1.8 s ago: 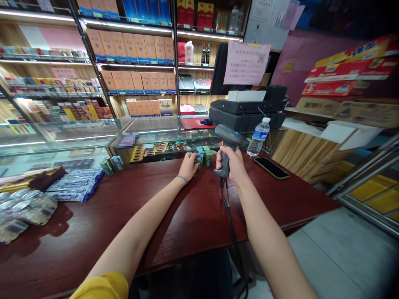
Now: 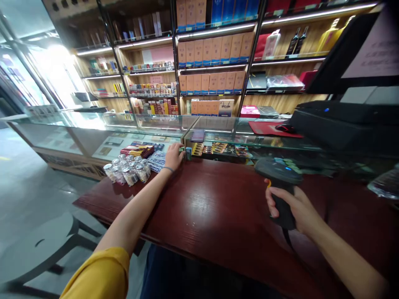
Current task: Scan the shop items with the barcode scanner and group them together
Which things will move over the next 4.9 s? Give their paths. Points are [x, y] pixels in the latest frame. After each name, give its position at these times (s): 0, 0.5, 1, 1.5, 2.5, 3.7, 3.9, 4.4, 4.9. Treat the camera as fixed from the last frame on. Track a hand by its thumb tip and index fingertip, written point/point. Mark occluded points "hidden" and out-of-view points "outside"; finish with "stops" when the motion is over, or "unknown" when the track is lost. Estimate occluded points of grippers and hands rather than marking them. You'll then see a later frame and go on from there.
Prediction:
black barcode scanner: [280, 184] [283, 181] [281, 182] [265, 188] [330, 170] [361, 167] [362, 168] [359, 167] [342, 168]
blue gum pack: [188, 153] [188, 151] [207, 157] [208, 161] [227, 159] [288, 175] [289, 176] [291, 175] [294, 179]
left hand: [184, 152]/[185, 147] [187, 155]/[191, 150] [205, 161]/[202, 155] [205, 165]/[202, 160] [223, 161]/[223, 150] [281, 179]/[282, 172] [282, 179]/[283, 173] [283, 181]/[282, 169] [254, 169]/[253, 156]
right hand: [268, 187]/[266, 186] [271, 184]/[269, 184] [268, 185]/[270, 190] [254, 198]/[262, 205] [311, 172]/[315, 186] [344, 167]/[345, 169] [344, 167]/[345, 170] [343, 167]/[343, 170] [327, 169]/[327, 171]

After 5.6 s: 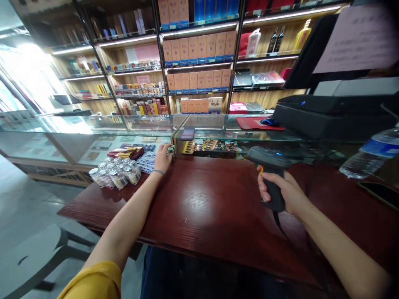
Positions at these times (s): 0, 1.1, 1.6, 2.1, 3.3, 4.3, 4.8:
black barcode scanner: [271, 168] [261, 170] [255, 176] [271, 167] [356, 151] [359, 150] [350, 150]
green gum pack: [170, 152] [188, 154] [191, 154] [192, 154] [278, 178] [282, 169] [281, 169]
left hand: [172, 154]/[174, 146] [185, 157]/[184, 151] [187, 158]/[186, 153] [188, 157]/[187, 151] [277, 180]/[279, 175] [281, 171]/[284, 165] [274, 163]/[273, 154]
right hand: [261, 172]/[258, 172] [251, 177]/[257, 189] [245, 184]/[247, 188] [260, 172]/[264, 182] [345, 151]/[333, 149] [347, 152]/[335, 149] [337, 152]/[328, 150]

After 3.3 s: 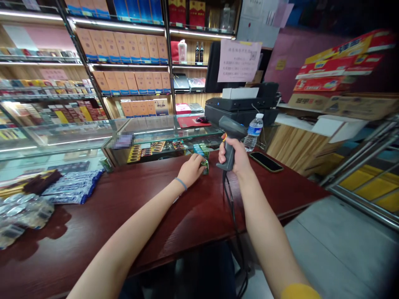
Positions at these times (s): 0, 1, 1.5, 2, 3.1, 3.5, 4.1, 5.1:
black barcode scanner: [231, 137] [233, 136] [229, 137] [212, 146] [195, 157] [195, 157] [180, 171] [203, 153]
green gum pack: [204, 165] [208, 157] stops
green gum pack: [106, 165] [106, 165] [106, 165] [106, 165] [107, 163] [115, 163] [122, 165] [126, 166]
left hand: [205, 167]/[205, 163] [208, 159]/[209, 154] [201, 154]/[199, 147] [137, 161]/[138, 159] [104, 168]/[112, 159] [111, 167]/[111, 162] [119, 170]/[115, 166] [122, 170]/[117, 161]
right hand: [226, 138]/[223, 138] [227, 138]/[224, 138] [224, 139]/[222, 139] [205, 149]/[203, 149] [189, 162]/[189, 162] [188, 162]/[188, 162] [173, 182]/[183, 187] [195, 157]/[194, 156]

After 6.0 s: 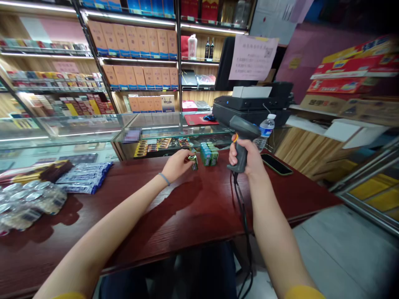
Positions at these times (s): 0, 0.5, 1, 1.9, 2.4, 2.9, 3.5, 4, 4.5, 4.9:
black barcode scanner: [243, 137] [246, 136] [246, 136] [242, 137] [232, 141] [202, 148] [185, 161] stops
green gum pack: [194, 161] [215, 163] stops
small clear candy jar: [51, 200] [51, 200] [51, 200] [51, 200] [51, 200] [51, 200] [51, 200] [49, 201] [85, 163] [147, 150]
left hand: [193, 162]/[194, 157] [216, 164]/[217, 159] [216, 161]/[217, 155] [210, 158]/[207, 143] [168, 156]/[169, 156] [100, 169]/[104, 166] [40, 199]/[36, 185] [43, 206]/[45, 194] [61, 170]/[55, 154] [137, 156]/[134, 150]
right hand: [238, 141]/[235, 140] [240, 139]/[237, 138] [240, 139]/[236, 138] [237, 140]/[234, 139] [225, 145]/[223, 143] [194, 151]/[194, 150] [177, 166]/[177, 165] [177, 170]/[177, 169] [177, 169]/[177, 167] [177, 168]/[182, 171]

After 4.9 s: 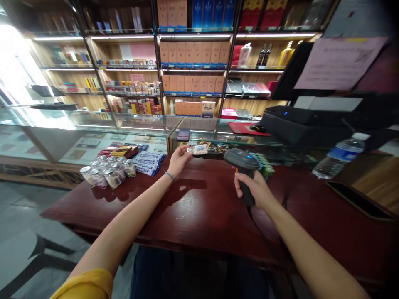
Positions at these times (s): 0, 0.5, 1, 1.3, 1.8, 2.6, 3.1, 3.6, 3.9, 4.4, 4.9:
black barcode scanner: [244, 169] [234, 171] [255, 165] [305, 154] [327, 168] [331, 168] [326, 169] [326, 169] [320, 170] [283, 167] [236, 167]
small clear candy jar: [198, 149] [194, 151] [197, 154] [210, 159] [233, 159] [240, 157] [241, 159] stops
left hand: [192, 153]/[188, 147] [190, 155]/[187, 149] [193, 155]/[190, 149] [209, 158]/[205, 153] [240, 157]/[232, 154] [243, 164]/[240, 154] [241, 164]/[242, 154] [240, 164]/[241, 153] [237, 164]/[235, 149] [188, 161]/[188, 152] [124, 172]/[125, 165]
right hand: [234, 172]/[237, 177] [225, 179]/[230, 184] [245, 168]/[247, 170] [293, 157]/[291, 156] [316, 169]/[312, 166] [320, 172]/[315, 169] [314, 173]/[310, 170] [313, 172]/[309, 170] [309, 173]/[306, 170] [271, 169]/[269, 169] [226, 173]/[226, 172]

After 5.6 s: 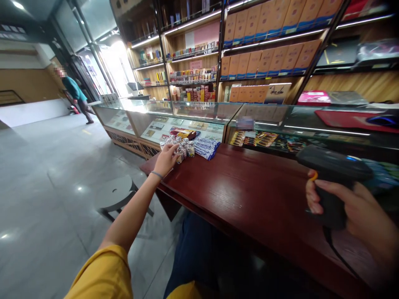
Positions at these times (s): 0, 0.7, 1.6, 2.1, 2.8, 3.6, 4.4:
black barcode scanner: [334, 178] [349, 176] [350, 175] outside outside outside outside
small clear candy jar: [176, 152] [217, 150] [281, 142] [286, 144] [332, 168] [337, 172] [342, 173]
left hand: [179, 155]/[180, 146] [213, 149]/[213, 140] [273, 147]/[269, 137] [280, 146]/[275, 136] [348, 165]/[330, 160] [335, 179]/[333, 166] [340, 179]/[338, 168]
right hand: [310, 179]/[311, 179] [325, 180]/[321, 177] [329, 178]/[329, 185] outside outside outside outside

